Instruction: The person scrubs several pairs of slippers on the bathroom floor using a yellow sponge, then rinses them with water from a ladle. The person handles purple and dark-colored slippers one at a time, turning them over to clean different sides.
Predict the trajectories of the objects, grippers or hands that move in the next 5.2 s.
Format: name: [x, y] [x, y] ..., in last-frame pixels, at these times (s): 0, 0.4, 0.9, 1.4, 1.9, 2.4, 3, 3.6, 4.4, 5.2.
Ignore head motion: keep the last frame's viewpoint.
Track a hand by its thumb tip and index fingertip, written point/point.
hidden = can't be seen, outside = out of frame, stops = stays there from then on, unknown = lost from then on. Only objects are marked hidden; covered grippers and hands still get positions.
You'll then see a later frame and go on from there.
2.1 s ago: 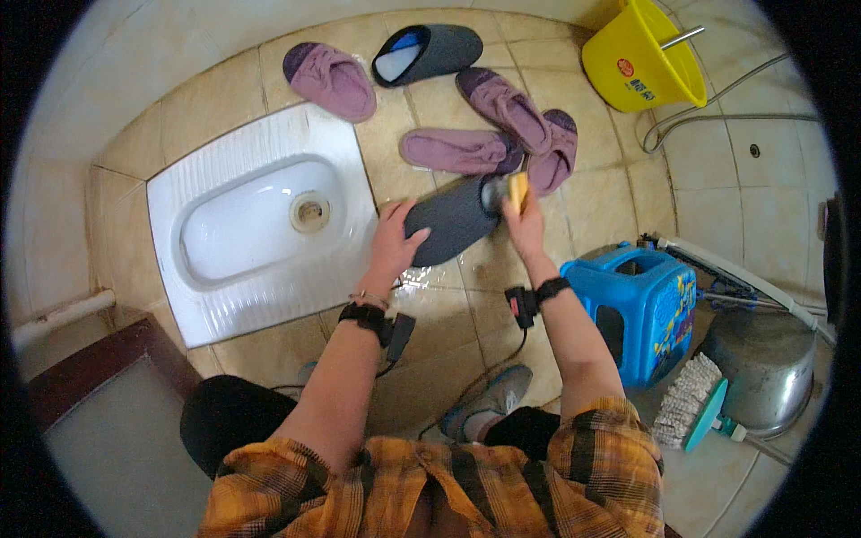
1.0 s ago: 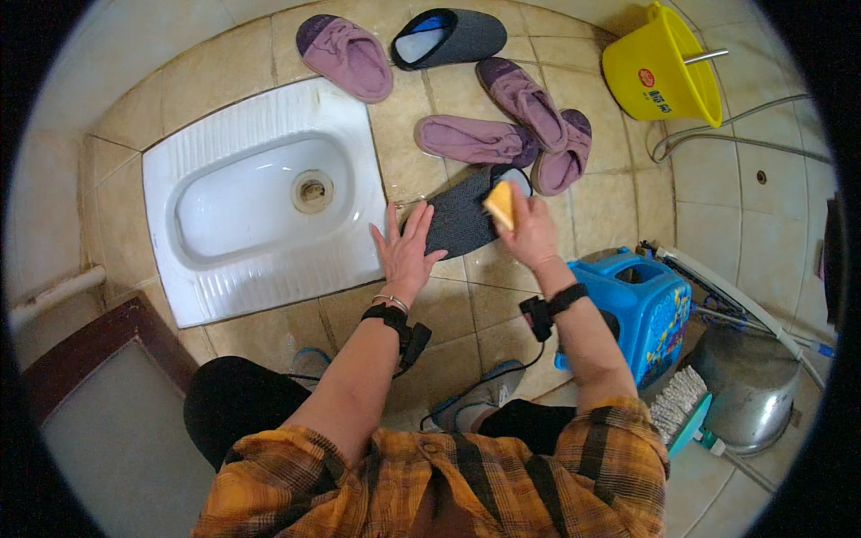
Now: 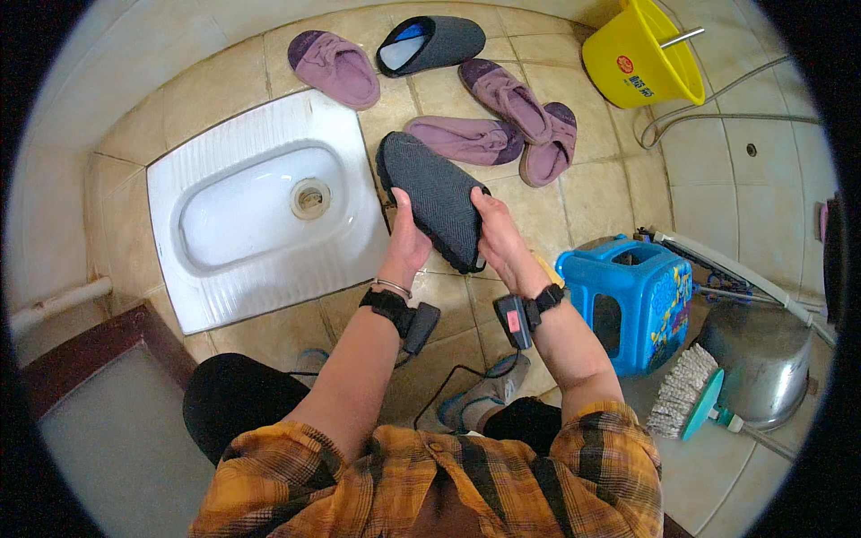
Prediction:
dark gray slipper: [433, 199] [440, 208] [420, 208] [445, 205] [452, 210] [459, 179] [458, 182] [459, 183] [458, 177] [521, 178]
dark gray slipper: [430, 44] [430, 44] [430, 44] [430, 44] [430, 44] [430, 44] [430, 44] [430, 44] [404, 60] [443, 147]
purple slipper: [335, 69] [335, 69] [335, 69] [335, 69] [335, 69] [330, 60] [358, 93] [396, 105] stops
left hand: [392, 188]/[425, 180] [382, 180]/[423, 176] [363, 180]/[399, 171] [403, 191]/[397, 192] [347, 7]/[336, 18] [369, 76]/[365, 77] [404, 121]/[406, 112] [425, 88]/[425, 60] [374, 47]/[383, 53] [415, 156]/[425, 146]
right hand: [473, 186]/[451, 192] [438, 252]/[420, 219] [444, 292]/[437, 262] [473, 221]/[482, 208] [463, 221]/[479, 205] [464, 195]/[486, 184] [464, 199]/[486, 190] [463, 200]/[485, 192] [462, 189]/[484, 184] [447, 121]/[484, 87]

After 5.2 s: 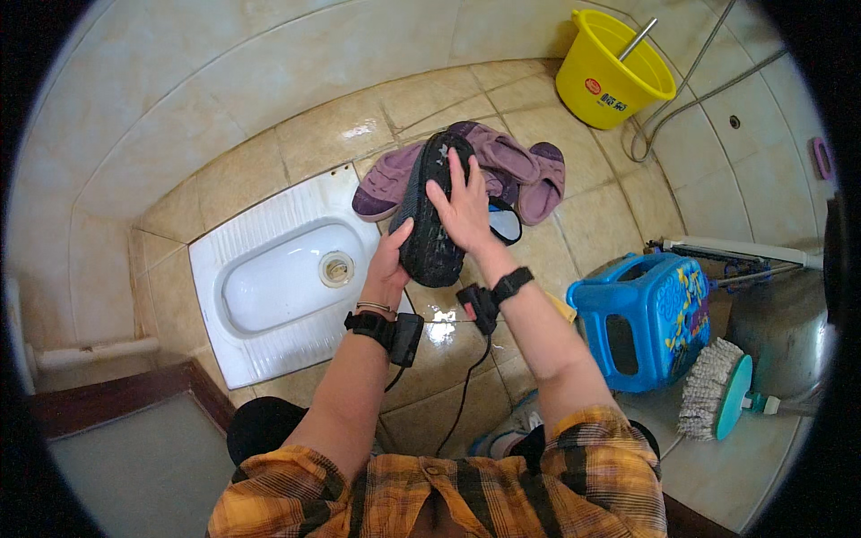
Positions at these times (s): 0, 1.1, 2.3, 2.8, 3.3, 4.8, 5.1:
dark gray slipper: [498, 222] [498, 222] [498, 222] [498, 222] [498, 222] [464, 210] [466, 212]
dark gray slipper: [433, 208] [454, 213] [424, 208] [411, 135] [442, 85] [439, 85] [430, 96]
yellow scrubbing sponge: [561, 308] [561, 308] [561, 308] [549, 305] [538, 302] [533, 284] [533, 284]
left hand: [410, 221]/[419, 210] [435, 218]/[415, 204] [419, 236]/[402, 209] [409, 208]/[380, 202] [422, 246]/[415, 237] [445, 253]/[420, 200] [445, 253]/[420, 199]
right hand: [428, 186]/[456, 150] [476, 216]/[462, 221] [444, 222]/[455, 224] [452, 140]/[457, 138] [532, 324]/[545, 291] [469, 95]/[488, 69] [469, 109]/[467, 93]

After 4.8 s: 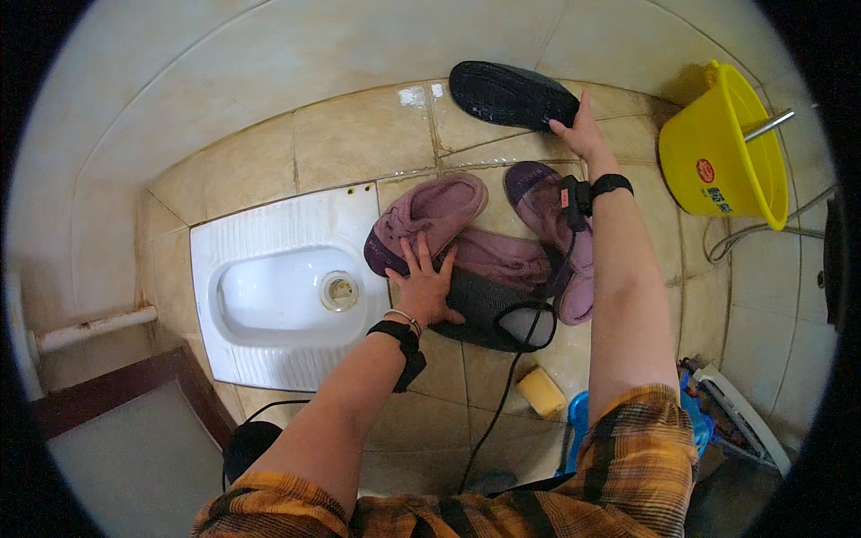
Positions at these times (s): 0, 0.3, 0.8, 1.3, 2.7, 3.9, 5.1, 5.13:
dark gray slipper: [491, 309] [493, 311] [491, 311] [490, 310] [474, 302] stops
dark gray slipper: [515, 97] [500, 110] [476, 138] [457, 147] stops
right hand: [551, 122]/[585, 93] [546, 143]/[549, 121] [520, 168]/[512, 156] [571, 333]/[580, 326] [487, 429]/[490, 425] unknown

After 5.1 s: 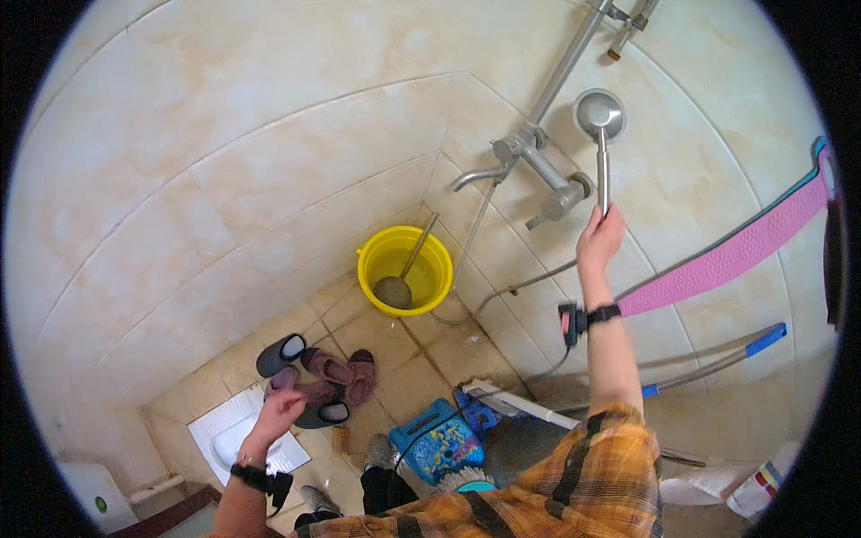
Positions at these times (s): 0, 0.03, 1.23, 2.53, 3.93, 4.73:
chrome handheld shower head: [601, 137] [600, 144] [275, 361] [280, 450] [361, 479] [337, 464]
left hand: [304, 405]/[304, 401] [316, 397]/[318, 392] [292, 364]/[299, 375] [298, 465]/[307, 473] [326, 477]/[332, 469] [271, 513]/[275, 505]
right hand: [597, 205]/[607, 202] [588, 220]/[597, 214] [549, 206]/[557, 223] [269, 411]/[274, 417] [373, 508]/[381, 511] [346, 492]/[364, 495]

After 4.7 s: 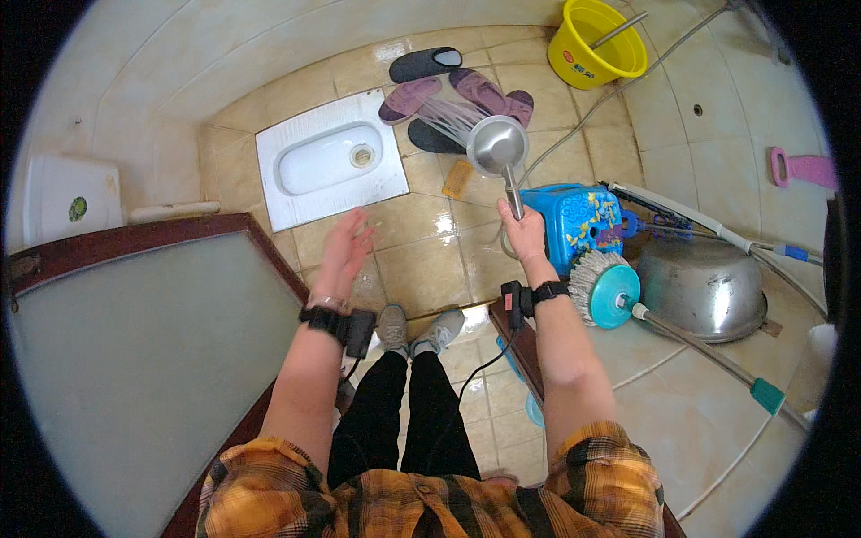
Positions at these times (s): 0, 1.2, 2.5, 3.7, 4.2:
chrome handheld shower head: [502, 157] [518, 189] [501, 142] [554, 192] [548, 192]
left hand: [354, 215]/[360, 211] [297, 305]/[307, 299] [309, 309]/[318, 302] stops
right hand: [496, 203]/[507, 225] [515, 226]/[530, 243] [495, 185]/[511, 200] [543, 227]/[554, 244] [537, 225]/[550, 242]

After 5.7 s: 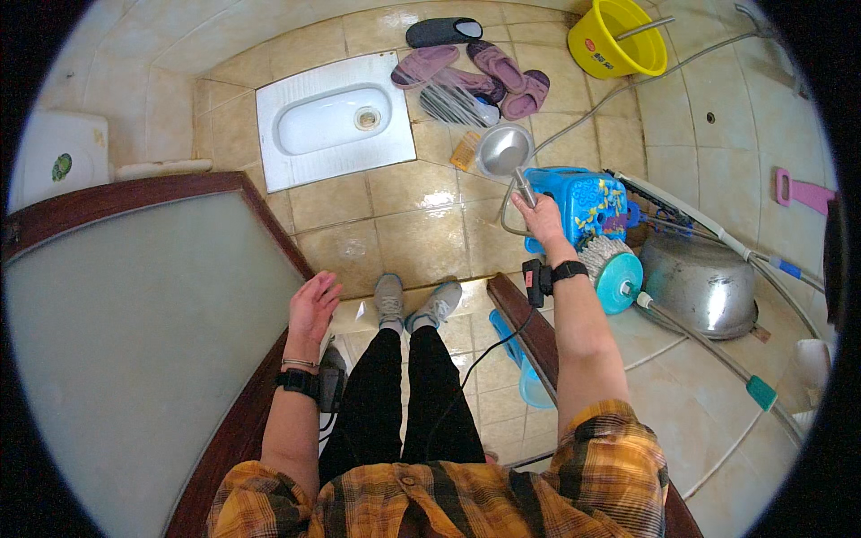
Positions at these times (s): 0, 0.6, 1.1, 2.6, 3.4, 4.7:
chrome handheld shower head: [511, 163] [542, 163] [547, 158] [640, 219] [670, 241] [609, 184]
right hand: [512, 197]/[521, 202] [542, 197]/[553, 209] [541, 189]/[550, 201] [607, 209]/[588, 223] [645, 215]/[624, 219] [566, 197]/[563, 213]

